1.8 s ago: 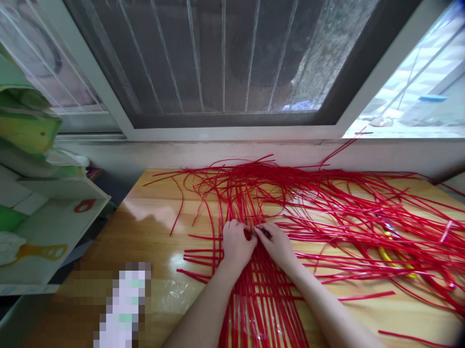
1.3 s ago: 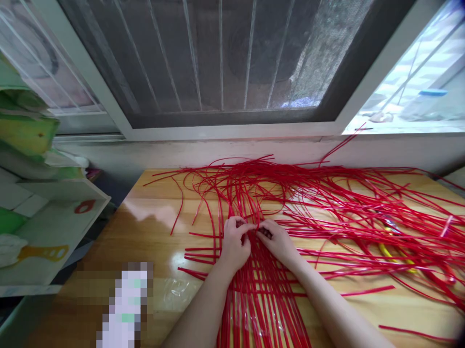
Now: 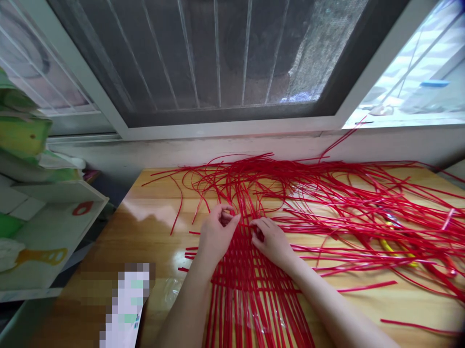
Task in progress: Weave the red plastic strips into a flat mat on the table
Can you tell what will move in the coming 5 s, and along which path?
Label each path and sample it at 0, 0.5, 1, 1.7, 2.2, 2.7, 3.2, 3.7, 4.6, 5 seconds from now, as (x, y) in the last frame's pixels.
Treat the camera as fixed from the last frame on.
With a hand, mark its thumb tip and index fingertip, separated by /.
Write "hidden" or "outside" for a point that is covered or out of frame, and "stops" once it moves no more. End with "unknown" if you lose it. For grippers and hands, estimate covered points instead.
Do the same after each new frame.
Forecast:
woven mat of red plastic strips: (248, 268) (255, 268) (257, 268) (258, 268) (256, 269) stops
single red plastic strip: (246, 224) (253, 223) (255, 221) (255, 222) (255, 221) (257, 221) (247, 226) (244, 220) (246, 219) (250, 220)
left hand: (239, 216)/(234, 209) (250, 232)/(253, 226) (251, 230)/(248, 224) (250, 232)/(244, 224) (251, 232)/(248, 229) (251, 229)/(256, 221) (236, 218)/(228, 215) (234, 223)/(223, 208) (243, 225)/(241, 223) (247, 225)/(250, 222)
right hand: (256, 233)/(250, 228) (254, 227)/(254, 229) (257, 224)/(255, 228) (257, 225)/(254, 227) (257, 223)/(254, 228) (258, 229)/(256, 230) (253, 231)/(253, 221) (248, 224)/(244, 225) (249, 219)/(246, 224) (252, 228)/(246, 227)

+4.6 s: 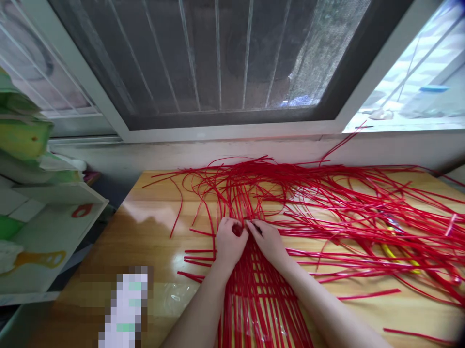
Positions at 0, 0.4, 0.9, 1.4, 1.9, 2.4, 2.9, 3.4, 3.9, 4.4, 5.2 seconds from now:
single red plastic strip: (246, 222) (250, 224) (245, 227) (246, 222) (247, 224) (245, 224) (240, 224) (237, 227) (240, 225) (241, 224) (245, 223)
left hand: (243, 229)/(241, 227) (247, 229)/(250, 226) (233, 221)/(218, 208) (230, 223)/(234, 219) (240, 224)/(238, 226) (234, 233)/(243, 229) (236, 221)/(221, 208) (228, 224)/(226, 214) (235, 231)/(234, 223) (230, 227)/(231, 221) (240, 236)/(244, 228)
right hand: (249, 223)/(246, 227) (252, 232)/(246, 231) (254, 233)/(249, 216) (248, 225)/(246, 226) (247, 229)/(244, 232) (245, 225)/(242, 230) (242, 226)/(242, 235) (240, 231)/(236, 229) (241, 228)/(236, 231) (242, 227)/(238, 229) (246, 227)/(240, 227)

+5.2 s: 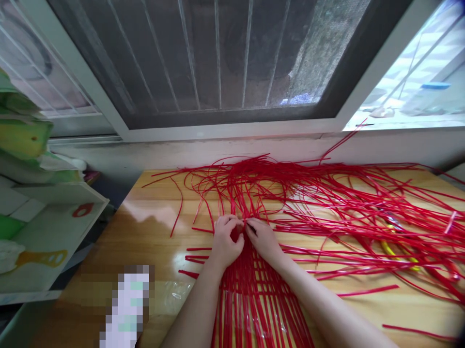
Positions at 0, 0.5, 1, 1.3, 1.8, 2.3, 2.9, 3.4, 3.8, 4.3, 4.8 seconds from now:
single red plastic strip: (245, 221) (245, 224) (231, 225) (242, 224) (241, 223) (242, 221) (240, 223) (235, 221) (230, 224) (242, 215) (240, 215)
left hand: (240, 234)/(244, 227) (241, 225)/(237, 219) (212, 217)/(221, 219) (226, 223)/(229, 217) (229, 228)/(232, 223) (237, 227)/(237, 223) (228, 229)/(236, 233) (227, 220)/(227, 213) (225, 222)/(219, 211) (229, 226)/(235, 224) (229, 226)/(228, 221)
right hand: (246, 225)/(240, 225) (247, 230)/(242, 232) (241, 235)/(233, 224) (241, 227)/(236, 231) (241, 226)/(235, 226) (243, 224)/(237, 226) (240, 225)/(237, 230) (240, 231)/(235, 226) (233, 227)/(231, 226) (241, 216)/(238, 215) (240, 217)/(237, 217)

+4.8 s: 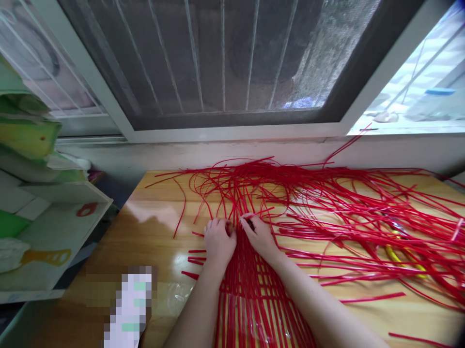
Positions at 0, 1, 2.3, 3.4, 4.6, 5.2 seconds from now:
single red plastic strip: (243, 217) (242, 221) (230, 226) (231, 221) (233, 222) (224, 227)
left hand: (231, 229)/(231, 224) (234, 230)/(229, 223) (222, 219)/(223, 219) (227, 222)/(224, 217) (225, 225)/(231, 225) (213, 216)/(201, 204)
right hand: (243, 219)/(240, 219) (240, 223)/(238, 225) (236, 228)/(234, 228) (233, 221)/(233, 227) (234, 220)/(234, 229) (230, 231)/(228, 219)

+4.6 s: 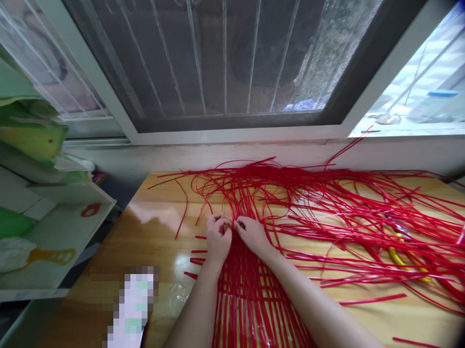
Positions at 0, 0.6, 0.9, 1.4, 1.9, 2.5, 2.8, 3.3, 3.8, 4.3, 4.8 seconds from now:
single red plastic strip: (234, 223) (226, 229) (223, 227) (221, 221) (221, 228) hidden hidden hidden hidden hidden hidden
left hand: (227, 226)/(232, 226) (215, 217)/(202, 206) (198, 218)/(188, 207) (211, 222)/(206, 210) (209, 222)/(207, 211) (216, 229)/(214, 212) (229, 236)/(220, 223) (232, 240)/(229, 235) (236, 243)/(232, 231) (240, 247)/(237, 238) (242, 249)/(242, 243)
right hand: (235, 222)/(236, 230) (231, 232)/(230, 220) (227, 231)/(224, 232) (228, 225)/(227, 229) (229, 233)/(229, 237) (252, 226)/(244, 221) (271, 240)/(263, 230) (271, 244)/(264, 235) (273, 246)/(265, 237) stops

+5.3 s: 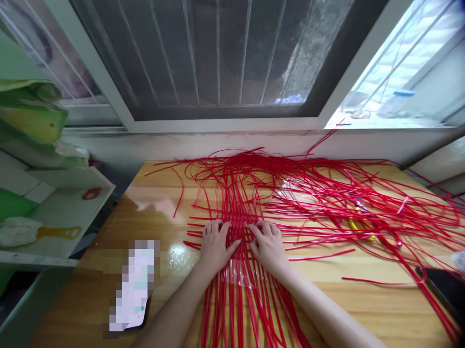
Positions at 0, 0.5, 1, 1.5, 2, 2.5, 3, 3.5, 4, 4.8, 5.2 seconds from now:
left hand: (238, 239)/(230, 225) (237, 239)/(230, 227) (239, 248)/(233, 233) (239, 247)/(234, 234) (240, 253)/(237, 240) (239, 251)/(237, 243) (240, 249)/(234, 233) (241, 250)/(234, 237) (239, 241)/(231, 226) (241, 239)/(228, 225) (238, 229)/(231, 217)
right hand: (255, 239)/(248, 226) (256, 238)/(249, 228) (256, 245)/(248, 233) (256, 245)/(249, 234) (260, 257)/(252, 241) (258, 256)/(251, 243) (255, 249)/(249, 234) (255, 249)/(249, 237) (255, 243)/(250, 229) (254, 241)/(250, 231) (247, 231)/(243, 219)

